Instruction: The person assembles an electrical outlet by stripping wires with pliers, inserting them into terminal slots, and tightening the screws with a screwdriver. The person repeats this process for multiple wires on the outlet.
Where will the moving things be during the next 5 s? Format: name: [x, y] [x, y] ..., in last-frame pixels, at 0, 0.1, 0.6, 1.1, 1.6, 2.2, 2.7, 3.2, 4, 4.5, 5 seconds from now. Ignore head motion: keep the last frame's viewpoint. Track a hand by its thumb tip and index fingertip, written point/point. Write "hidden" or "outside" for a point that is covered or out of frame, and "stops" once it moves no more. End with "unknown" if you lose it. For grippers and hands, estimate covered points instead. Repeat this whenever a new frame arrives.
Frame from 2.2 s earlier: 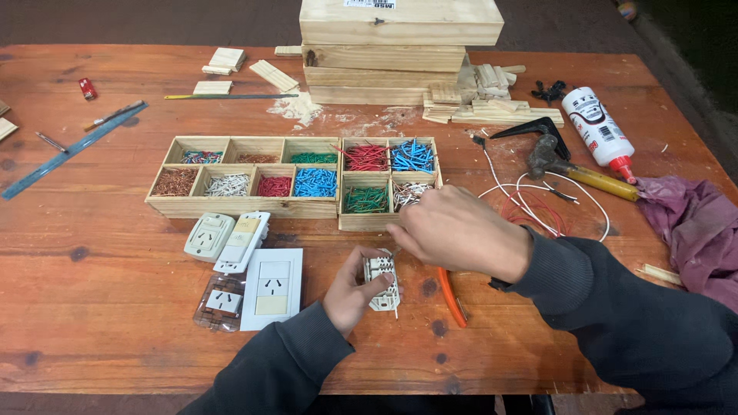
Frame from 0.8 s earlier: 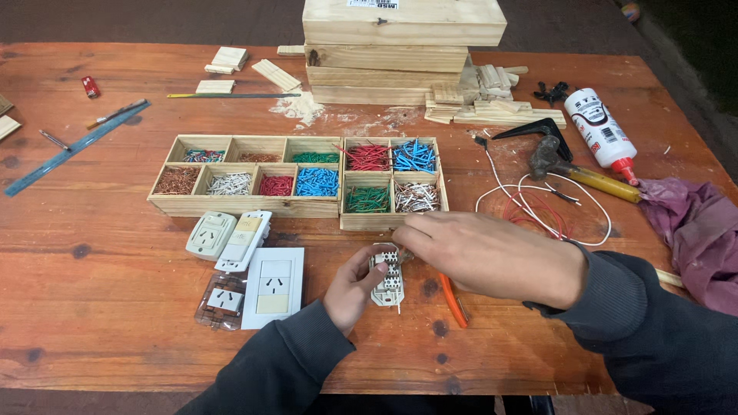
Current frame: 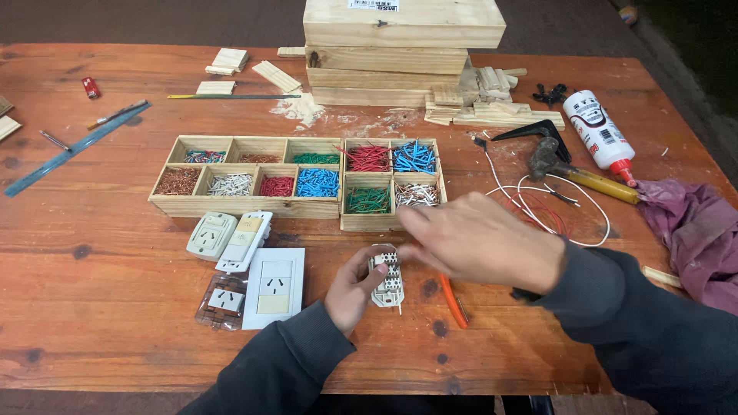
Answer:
right hand: [407, 254]/[414, 235] [416, 254]/[411, 244] [407, 252]/[412, 234] [404, 253]/[402, 233] [411, 256]/[406, 243] [402, 260]/[410, 236] [413, 260]/[401, 242] [410, 256]/[415, 235] [401, 254]/[411, 233] [401, 264]/[405, 235] [412, 250]/[401, 235]

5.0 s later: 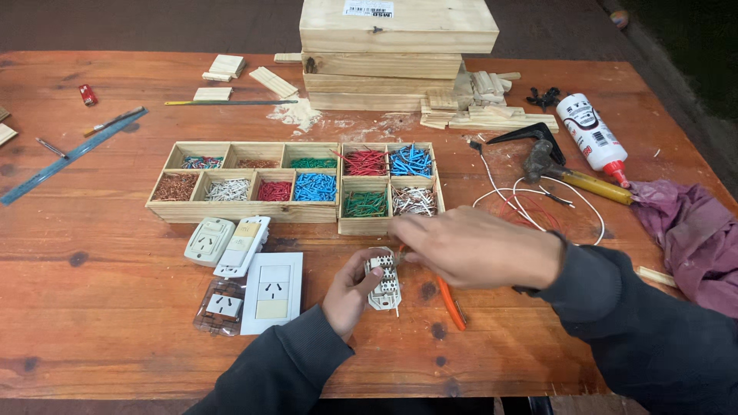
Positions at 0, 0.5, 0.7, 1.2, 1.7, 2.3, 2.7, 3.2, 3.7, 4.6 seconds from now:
right hand: [409, 252]/[398, 238] [401, 256]/[404, 240] [406, 259]/[398, 244] [400, 263]/[399, 250] [401, 256]/[403, 243] [392, 254]/[413, 251] [408, 257]/[395, 232] [393, 252]/[408, 239] [402, 255]/[406, 241] [399, 244]/[408, 236]

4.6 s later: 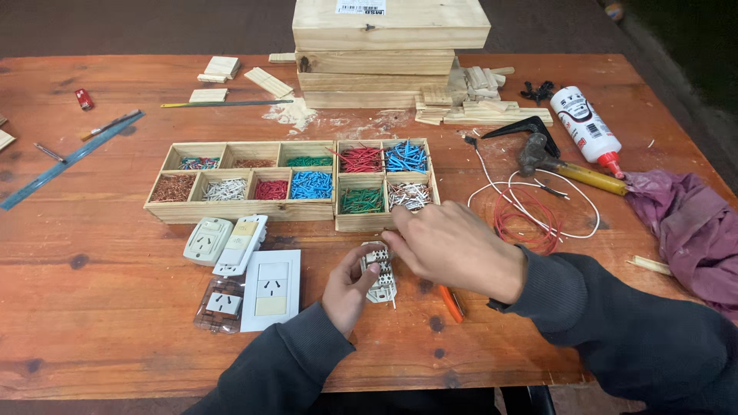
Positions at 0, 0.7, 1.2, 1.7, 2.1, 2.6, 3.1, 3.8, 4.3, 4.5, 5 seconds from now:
right hand: [394, 239]/[402, 230] [402, 259]/[391, 242] [407, 258]/[380, 233] [391, 262]/[383, 241] [401, 259]/[386, 242] [392, 265]/[393, 247] [384, 260]/[392, 249] [391, 262]/[391, 243] [384, 252]/[395, 238] [393, 257]/[388, 243] [383, 261]/[398, 243]

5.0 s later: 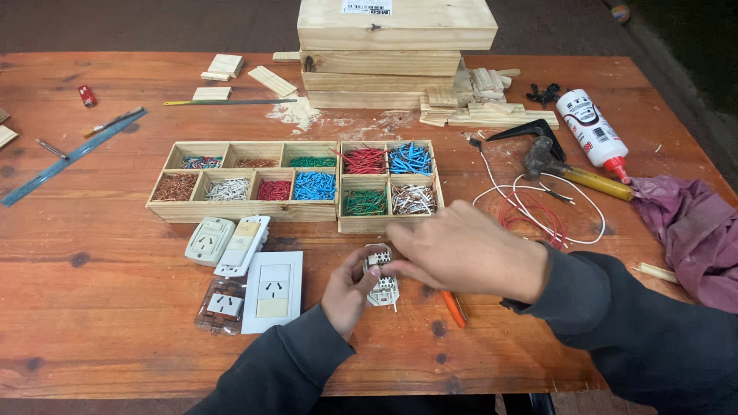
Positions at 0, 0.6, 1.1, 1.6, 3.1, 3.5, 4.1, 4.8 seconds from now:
small orange-handled screwdriver: hidden hidden hidden [405, 254] hidden [429, 247] [452, 233] [451, 226]
left hand: [374, 265]/[378, 247] [374, 265]/[378, 247] [373, 267]/[374, 250] [375, 267]/[379, 249] [372, 265]/[375, 246] [372, 261]/[377, 244] [384, 270]/[385, 240] [396, 271]/[396, 259]
right hand: [388, 265]/[404, 246] [404, 272]/[397, 255] [405, 268]/[398, 251] [400, 261]/[408, 248] [403, 266]/[413, 253] [434, 259]/[432, 240] [461, 243]/[460, 227] [419, 296]/[420, 236]

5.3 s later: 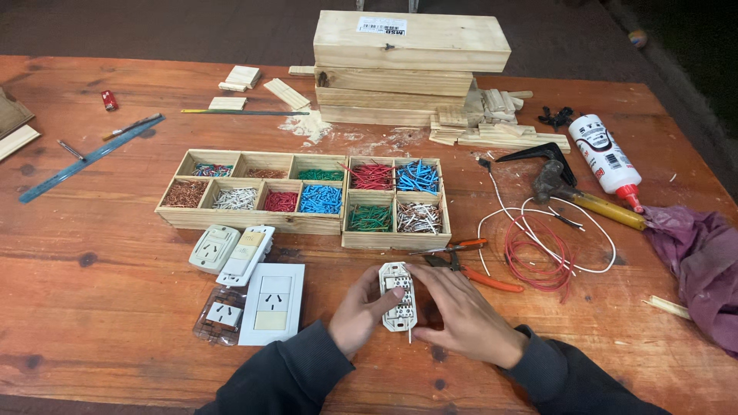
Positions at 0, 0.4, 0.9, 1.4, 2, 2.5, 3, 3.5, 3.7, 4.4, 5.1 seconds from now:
left hand: [402, 290]/[402, 276] [410, 305]/[403, 272] [408, 291]/[402, 272] [382, 267]/[387, 269] [385, 256]/[390, 263] [386, 265]/[390, 274] [389, 271]/[393, 280] stops
right hand: [410, 335]/[408, 267] [408, 335]/[407, 272] [416, 321]/[411, 275] [439, 277]/[432, 260] [421, 197]/[408, 192] [422, 178]/[415, 172] [413, 187]/[417, 174] [421, 166]/[419, 160] [422, 169]/[420, 166] [420, 163]/[415, 158] [437, 161]/[430, 149]

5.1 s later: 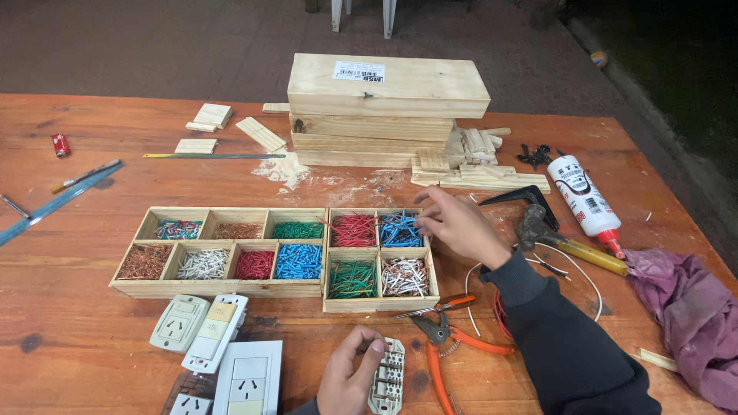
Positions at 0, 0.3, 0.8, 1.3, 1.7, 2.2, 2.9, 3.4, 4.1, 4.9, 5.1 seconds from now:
short blue wire with stripped ends: [414, 219] [423, 220] [402, 349] [387, 364] [398, 373] [394, 373] [390, 344] [387, 347] [389, 350] [376, 350] [384, 354]
left hand: [380, 340]/[385, 351] [379, 339]/[383, 352] [375, 339]/[383, 337] [386, 345]/[387, 354] [399, 360]/[399, 366] [395, 358]/[401, 368] [386, 350]/[389, 342] [386, 350]/[384, 351] [386, 355]/[381, 355] [390, 360]/[374, 345] [382, 354]/[373, 358]
right hand: [422, 218]/[413, 205] [432, 213]/[427, 202] [399, 342]/[389, 313] [395, 349]/[379, 323] [392, 345]/[386, 343] [425, 327]/[423, 318] [402, 334]/[407, 331] [391, 336]/[402, 365] [397, 343]/[406, 372] stops

